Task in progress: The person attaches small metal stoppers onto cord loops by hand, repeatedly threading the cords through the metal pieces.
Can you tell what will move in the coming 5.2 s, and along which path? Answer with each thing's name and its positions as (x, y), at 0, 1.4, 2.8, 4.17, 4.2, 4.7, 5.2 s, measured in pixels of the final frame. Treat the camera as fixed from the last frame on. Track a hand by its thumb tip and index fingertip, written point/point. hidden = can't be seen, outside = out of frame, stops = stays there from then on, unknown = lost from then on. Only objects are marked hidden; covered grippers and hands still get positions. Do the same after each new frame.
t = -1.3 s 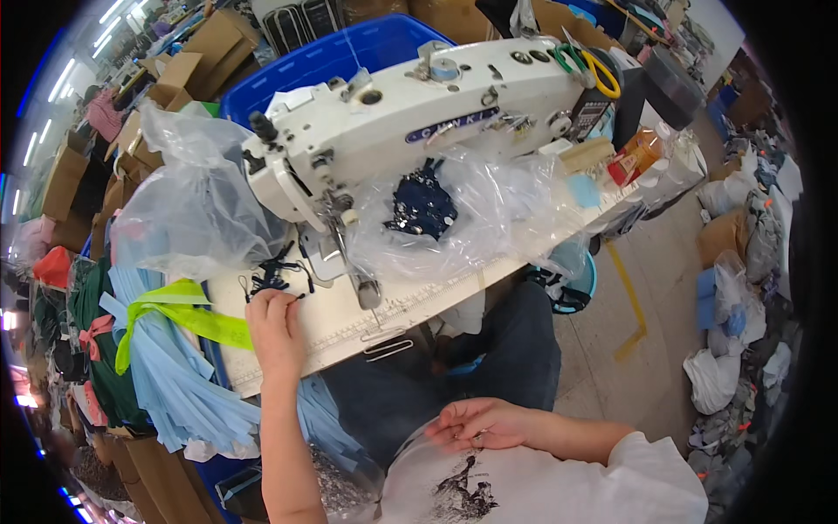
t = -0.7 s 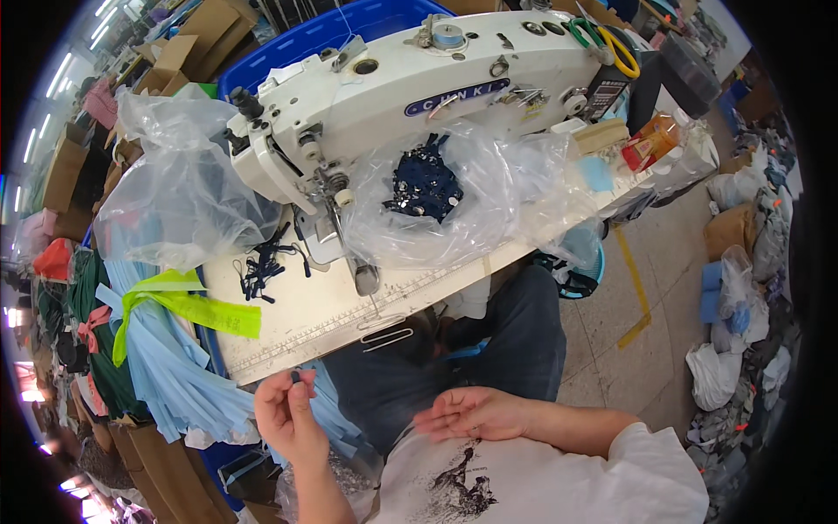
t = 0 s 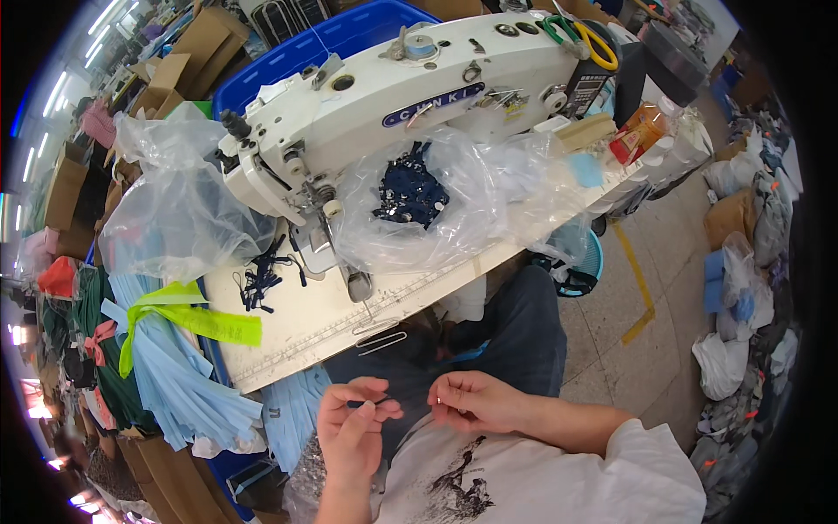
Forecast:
navy cord loop: (356, 405) (426, 395) (421, 385) hidden hidden (433, 395) (437, 412)
left hand: (370, 405)/(358, 394) (421, 403)/(421, 392) (417, 390)/(417, 388) (425, 393)/(426, 382) (426, 393)/(426, 382) (429, 403)/(423, 390) (444, 428)/(433, 401)
right hand: (441, 390)/(430, 405) (445, 383)/(430, 384) (439, 383)/(433, 379) (439, 379)/(427, 385) (439, 379)/(426, 384) (448, 368)/(443, 372) (447, 374)/(441, 375)

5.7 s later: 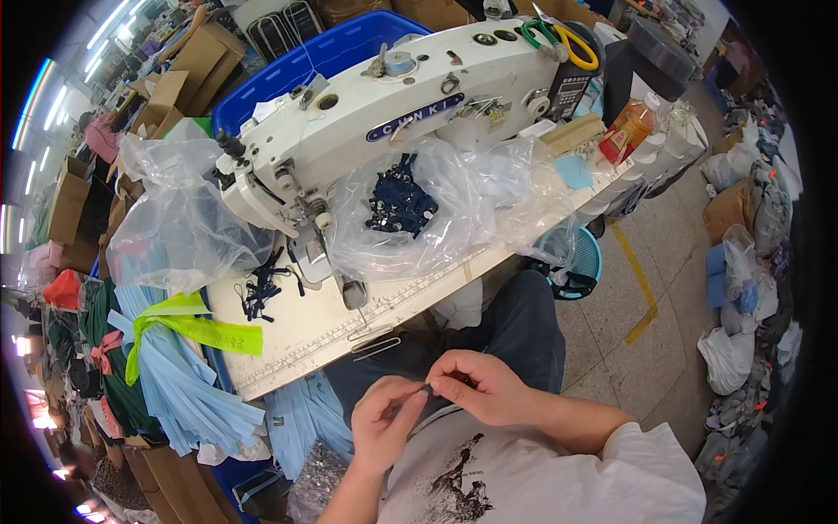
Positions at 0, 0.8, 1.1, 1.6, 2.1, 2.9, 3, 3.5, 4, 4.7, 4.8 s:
navy cord loop: (427, 390) (425, 394) (416, 385) (430, 383) (427, 380) (427, 382) (426, 383) (406, 360) (326, 358) (250, 350) (285, 374)
left hand: (420, 398)/(419, 387) (414, 392)/(409, 386) (410, 394)/(406, 385) (421, 404)/(416, 387) (430, 396)/(415, 377) (425, 407)/(416, 393) (424, 409)/(415, 396) (404, 399)/(387, 377) (282, 335)/(274, 323) (253, 349)/(241, 333) (290, 369)/(276, 350)
right hand: (437, 386)/(431, 383) (432, 393)/(432, 388) (428, 389)/(425, 377) (441, 358)/(439, 363) (438, 365)/(435, 370) (434, 364)/(436, 369) (436, 362)/(436, 367) (421, 321)/(418, 318) (454, 369)/(450, 367) (440, 392)/(427, 401) (438, 401)/(424, 400)

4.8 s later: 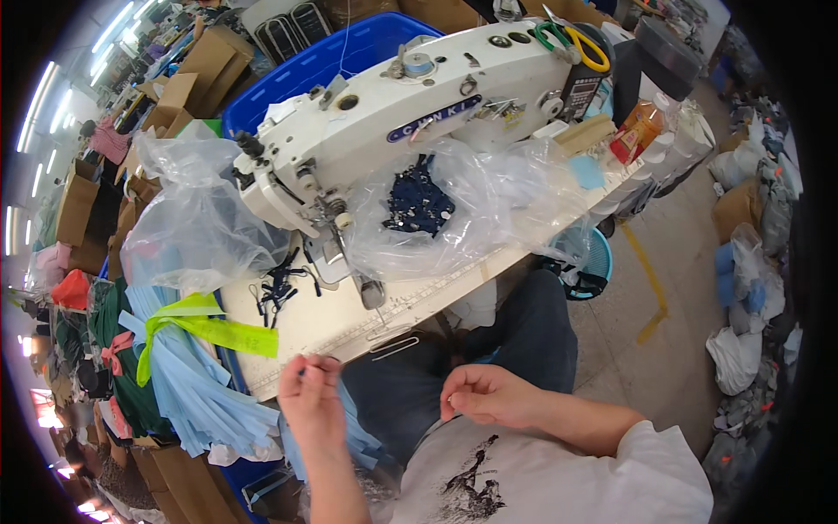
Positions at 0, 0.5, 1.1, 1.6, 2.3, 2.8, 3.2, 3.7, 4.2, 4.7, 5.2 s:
navy cord loop: (302, 373) (423, 400) (441, 388) (441, 387) hidden hidden hidden (437, 389) (444, 391) (443, 393) (446, 399)
small metal stopper: (454, 398) (440, 387) (458, 384) (455, 382) (460, 386) (452, 388) (443, 392) (446, 390) (448, 388) (449, 379) hidden
left hand: (308, 368)/(293, 349) (434, 403)/(421, 395) (433, 397)/(431, 388) (436, 402)/(439, 386) (438, 400)/(436, 390) (438, 406)/(437, 396) (435, 402)/(428, 391) (437, 400)/(428, 388) (445, 399)/(436, 389) (437, 407)/(431, 394) (451, 410)/(442, 394)
right hand: (455, 400)/(442, 399) (450, 394)/(443, 389) (469, 380)/(450, 375) (467, 377)/(446, 376) (460, 406)/(464, 385) (454, 405)/(453, 384) (455, 397)/(447, 385) (455, 396)/(449, 384) (457, 390)/(450, 385) (459, 376)/(457, 369) (462, 399)/(458, 383)

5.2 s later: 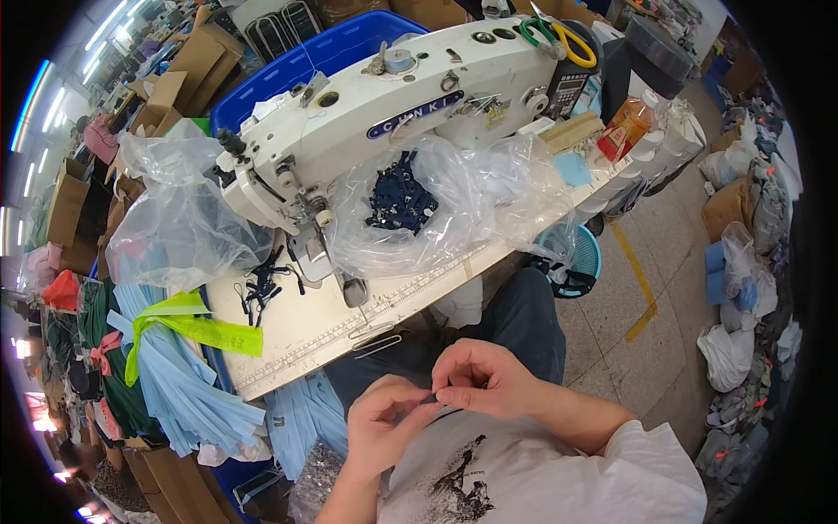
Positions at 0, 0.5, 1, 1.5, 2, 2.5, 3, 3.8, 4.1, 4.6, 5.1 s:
navy cord loop: hidden hidden hidden hidden hidden hidden (257, 317) (340, 363) (383, 383) (404, 390) (426, 396)
left hand: (435, 410)/(425, 393) (432, 407)/(419, 399) (432, 406)/(421, 397) (430, 394)/(421, 381) (433, 418)/(425, 403) (399, 389)/(388, 363) (267, 316)/(257, 308) (348, 379)/(343, 376) (382, 384)/(378, 368) (406, 395)/(410, 383) (423, 405)/(419, 396)
right hand: (445, 398)/(441, 382) (443, 398)/(438, 388) (441, 396)/(432, 384) (439, 384)/(437, 379) (446, 367)/(442, 367) (424, 260)/(428, 244) (473, 363)/(468, 359) (457, 371)/(440, 376) (457, 368)/(438, 375) (449, 375)/(436, 374) (443, 387)/(427, 384)

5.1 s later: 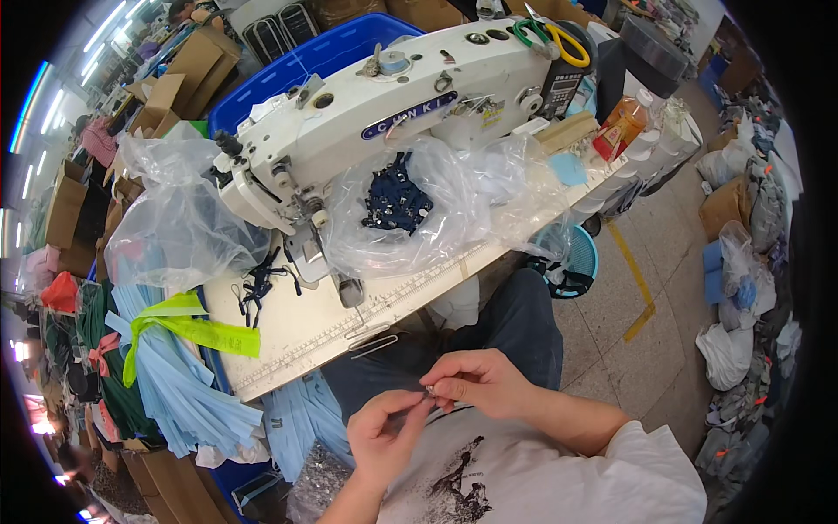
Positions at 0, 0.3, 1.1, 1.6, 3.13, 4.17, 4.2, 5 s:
right hand: (440, 386)/(425, 383) (439, 387)/(423, 383) (439, 385)/(424, 380) (435, 386)/(422, 377) (439, 373)/(436, 363) (439, 384)/(434, 366) stops

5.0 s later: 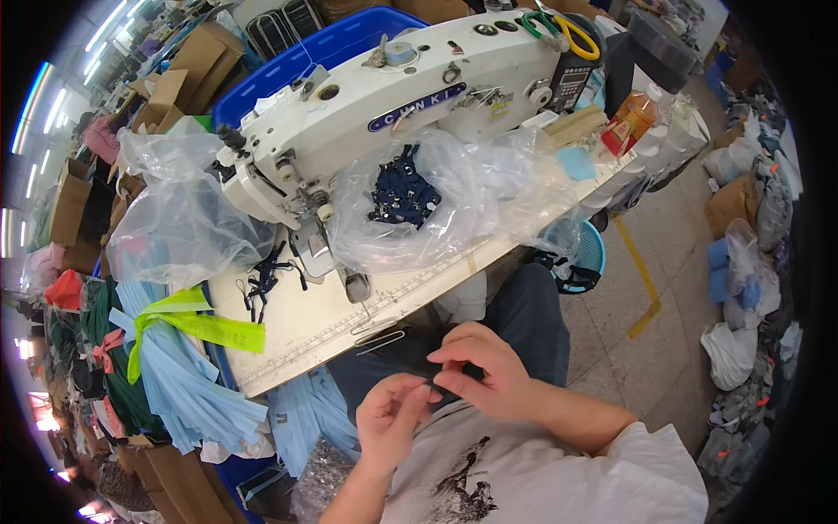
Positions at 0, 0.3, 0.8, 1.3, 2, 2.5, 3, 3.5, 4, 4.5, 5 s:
left hand: (421, 390)/(420, 380) (427, 390)/(416, 374) (427, 398)/(416, 385) (424, 407)/(415, 391) (419, 410)/(405, 392) (394, 395)/(392, 386) (416, 412)/(417, 407) (423, 432)/(423, 427) (422, 436)/(423, 430) (419, 435)/(420, 430) (416, 432)/(418, 427)
right hand: (443, 379)/(440, 368) (440, 377)/(439, 371) (440, 381)/(439, 374) (444, 376)/(445, 376) (443, 357)/(441, 362) outside outside (553, 516)/outside (507, 453)/(495, 452) (487, 434)/(483, 429) (487, 409)/(491, 410)

